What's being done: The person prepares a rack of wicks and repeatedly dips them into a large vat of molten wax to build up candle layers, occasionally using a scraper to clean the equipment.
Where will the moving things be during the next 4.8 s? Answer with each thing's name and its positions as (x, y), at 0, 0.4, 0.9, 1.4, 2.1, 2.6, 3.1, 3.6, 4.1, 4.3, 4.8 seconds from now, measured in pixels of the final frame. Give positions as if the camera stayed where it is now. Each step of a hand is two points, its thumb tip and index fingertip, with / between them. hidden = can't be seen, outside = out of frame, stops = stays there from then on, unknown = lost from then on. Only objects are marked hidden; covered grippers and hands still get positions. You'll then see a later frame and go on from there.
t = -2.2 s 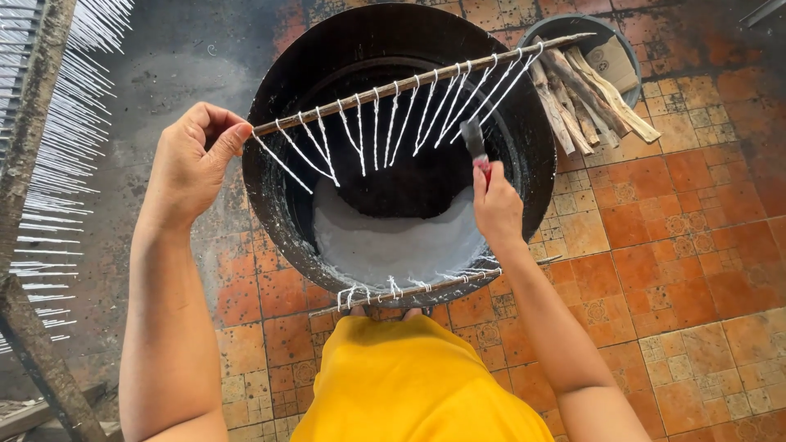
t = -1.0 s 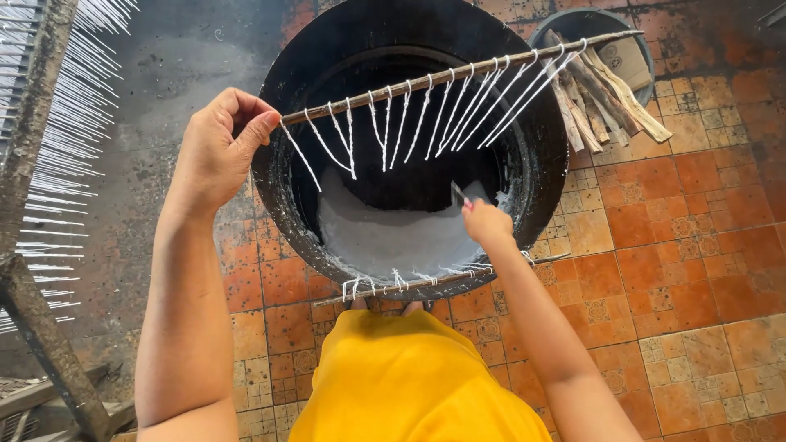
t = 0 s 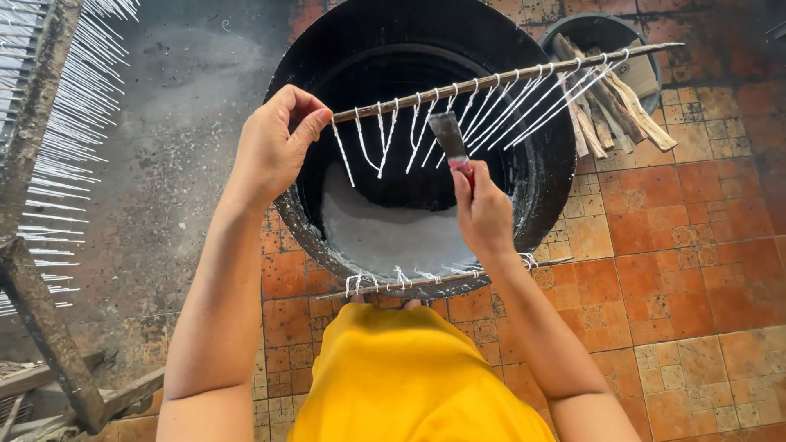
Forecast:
wooden stick with hanging wicks: (494, 81) (498, 75) (505, 76) (517, 78) (516, 83) (513, 85) (513, 82) (505, 82) (504, 84) (507, 83) (510, 89)
red-handled metal scraper: (454, 150) (424, 177) (439, 146) (427, 219) (413, 185) (415, 184) (423, 217) (498, 151) (473, 197) (507, 171) (520, 170)
left hand: (329, 113)/(323, 120) (330, 109)/(326, 119) (339, 110)/(333, 118) (349, 112)/(345, 120) (354, 116)/(350, 124) (356, 116)/(352, 124) (354, 115)/(350, 122) (341, 118)/(336, 125) (338, 115)/(335, 123) (339, 115)/(337, 124) (343, 120)/(339, 127)
right hand: (459, 176)/(459, 178) (426, 190)/(438, 199) (444, 169)/(445, 169) (432, 223)/(446, 233) (416, 197)/(429, 207) (422, 201)/(427, 209) (424, 221)/(438, 230) (499, 172)/(498, 175) (472, 208)/(486, 217) (507, 186)/(508, 189) (514, 187)/(520, 183)

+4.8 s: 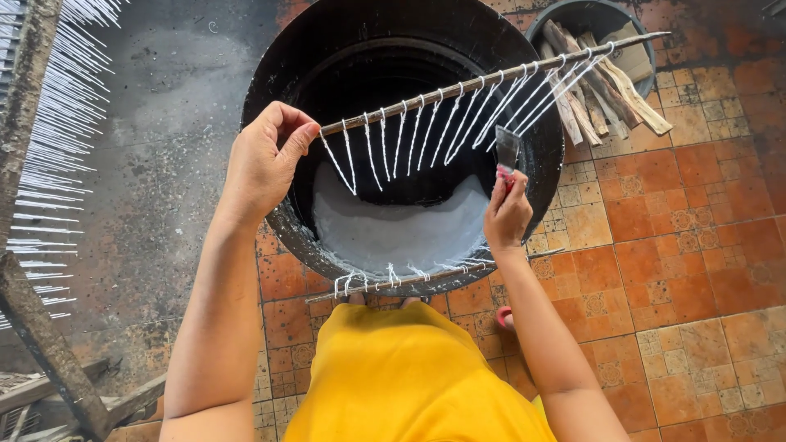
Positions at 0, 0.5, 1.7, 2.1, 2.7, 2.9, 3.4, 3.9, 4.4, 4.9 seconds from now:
wooden stick with hanging wicks: (484, 81) (485, 84) (450, 92) (421, 53) (169, 58) (18, 127) outside outside outside outside
red-handled metal scraper: (506, 162) (478, 159) (556, 57) (474, 130) (302, 217) (141, 290) (152, 337) outside outside outside
left hand: (315, 120)/(312, 127) (313, 127)/(313, 135) (283, 144)/(280, 152) (233, 145)/(230, 156) outside outside outside outside outside outside
right hand: (500, 180)/(507, 175) (475, 178)/(484, 180) (520, 84)/(541, 67) (464, 151)/(478, 147) (307, 242)/(324, 233) (153, 312)/(163, 293) (159, 355)/(159, 340) outside outside outside

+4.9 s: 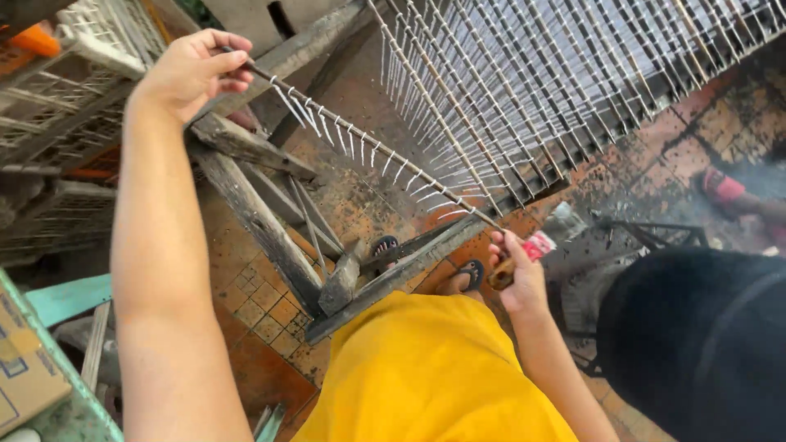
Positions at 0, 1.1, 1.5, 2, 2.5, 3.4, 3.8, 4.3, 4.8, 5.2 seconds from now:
wooden stick with hanging wicks: (378, 147) (420, 118) (422, 114) (422, 114) (422, 114) (422, 114) hidden hidden hidden hidden
red-handled metal scraper: (538, 246) (518, 232) (491, 223) (348, 135) (365, 110) (380, 176) outside outside outside outside
left hand: (243, 59)/(246, 51) (328, 17)/(342, 9) (410, 214)/(422, 199) (348, 156)/(340, 154) (364, 130)/(359, 126) (375, 199)/(378, 207) outside outside outside outside
right hand: (508, 235)/(503, 234) (488, 221)/(488, 225) (474, 211)/(453, 211) (420, 194)/(455, 166) (428, 201)/(462, 172) (538, 282)/(571, 259) outside outside outside outside

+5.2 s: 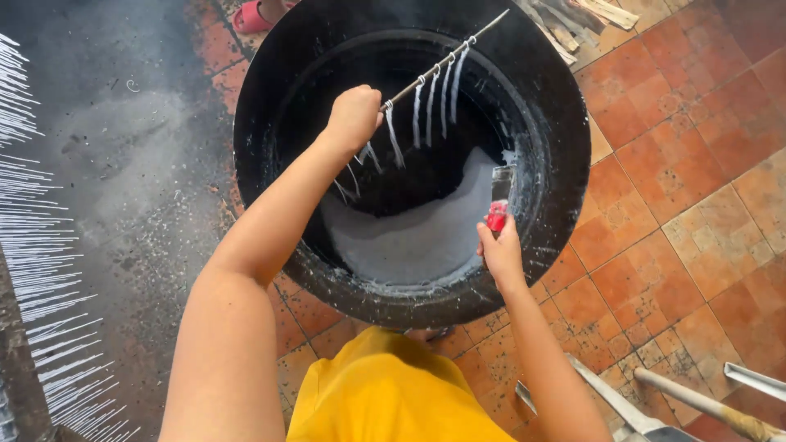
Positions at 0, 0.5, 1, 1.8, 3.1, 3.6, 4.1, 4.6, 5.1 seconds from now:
wooden stick with hanging wicks: (411, 88) (416, 126) (424, 129) (426, 114) (431, 184) (436, 189) (432, 186) (421, 191) (421, 194)
red-handled metal scraper: (499, 206) (459, 120) (440, 129) (463, 105) (526, 125) (529, 129) (522, 125) (513, 132) (514, 134)
left hand: (377, 116)/(371, 110) (392, 154)/(393, 152) (400, 154)/(398, 153) (391, 148)/(386, 146) (466, 164)/(466, 159) (460, 168)/(455, 164) (401, 174)/(393, 166) (317, 199)/(309, 188) (323, 207)/(315, 190)
right hand: (478, 225)/(485, 222) (452, 131)/(455, 125) (442, 142)/(444, 128) (459, 119)/(464, 107) (529, 159)/(534, 136) (532, 162)/(533, 138) (527, 162)/(531, 131) (516, 158)/(519, 149) (515, 164)/(517, 152)

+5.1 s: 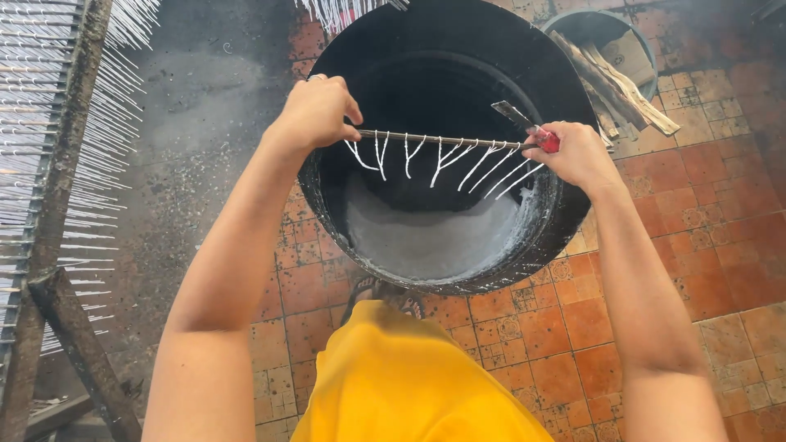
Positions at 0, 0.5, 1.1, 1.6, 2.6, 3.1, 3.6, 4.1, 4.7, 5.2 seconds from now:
wooden stick with hanging wicks: (442, 140) (442, 142) (453, 135) (455, 133) (478, 138) (477, 140) (480, 131) (484, 109) (486, 105) (498, 124)
red-handled metal scraper: (531, 129) (530, 130) (534, 124) (519, 118) (589, 132) (597, 138) (575, 179) (527, 191) (535, 187) (522, 160)
left hand: (359, 139)/(358, 124) (386, 138)/(387, 128) (337, 127)/(341, 124) (337, 123)/(339, 122) (343, 118)/(347, 122) (340, 122)/(345, 124) (331, 125)/(335, 124) (316, 115)/(320, 115) (315, 126)/(319, 131) (323, 152)/(328, 151)
right hand: (525, 154)/(529, 147) (525, 156)/(531, 150) (527, 157)/(536, 136) (513, 148)/(522, 134) (584, 153)/(580, 151) (588, 160)/(591, 148) (564, 197)/(572, 194) (525, 201)/(531, 205) (530, 205)/(526, 207) (519, 176)/(525, 169)

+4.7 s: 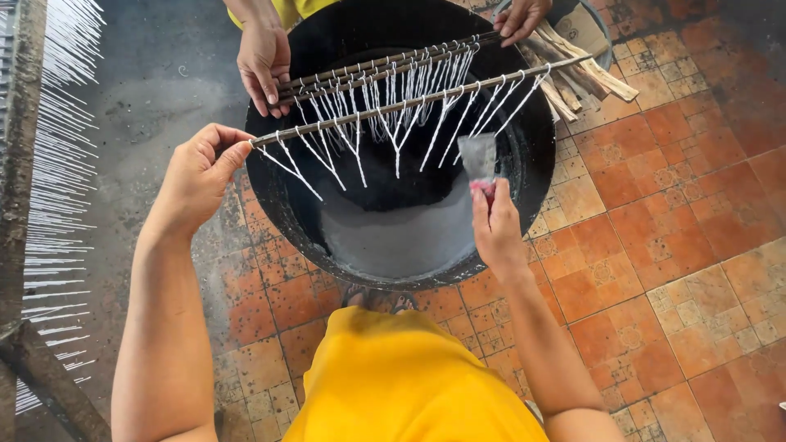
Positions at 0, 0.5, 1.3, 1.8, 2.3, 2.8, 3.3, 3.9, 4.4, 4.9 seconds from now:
wooden stick with hanging wicks: (418, 101) (432, 117) (446, 120) (452, 128) (468, 140) (460, 156) (469, 157) (481, 150) (497, 141) (503, 129)
red-handled metal scraper: (481, 174) (466, 150) (443, 225) (429, 187) (430, 244) (446, 195) (426, 227) (441, 203) (416, 208) (417, 222)
left hand: (246, 144)/(253, 149) (259, 170)/(266, 168) (262, 175)/(270, 175) (272, 186)/(280, 185) (280, 187)/(288, 187) (294, 199)/(301, 196) (301, 196)/(308, 196) (310, 193)/(320, 192) (315, 185)/(323, 183) (315, 178)/(325, 177)
right hand: (479, 193)/(477, 195) (465, 166)/(471, 158) (449, 239)/(460, 241) (432, 206)/(441, 199) (435, 258)/(447, 259) (446, 215)/(452, 211) (430, 240)/(440, 239) (444, 224)/(446, 211) (422, 226)/(429, 224) (421, 247)/(425, 242)

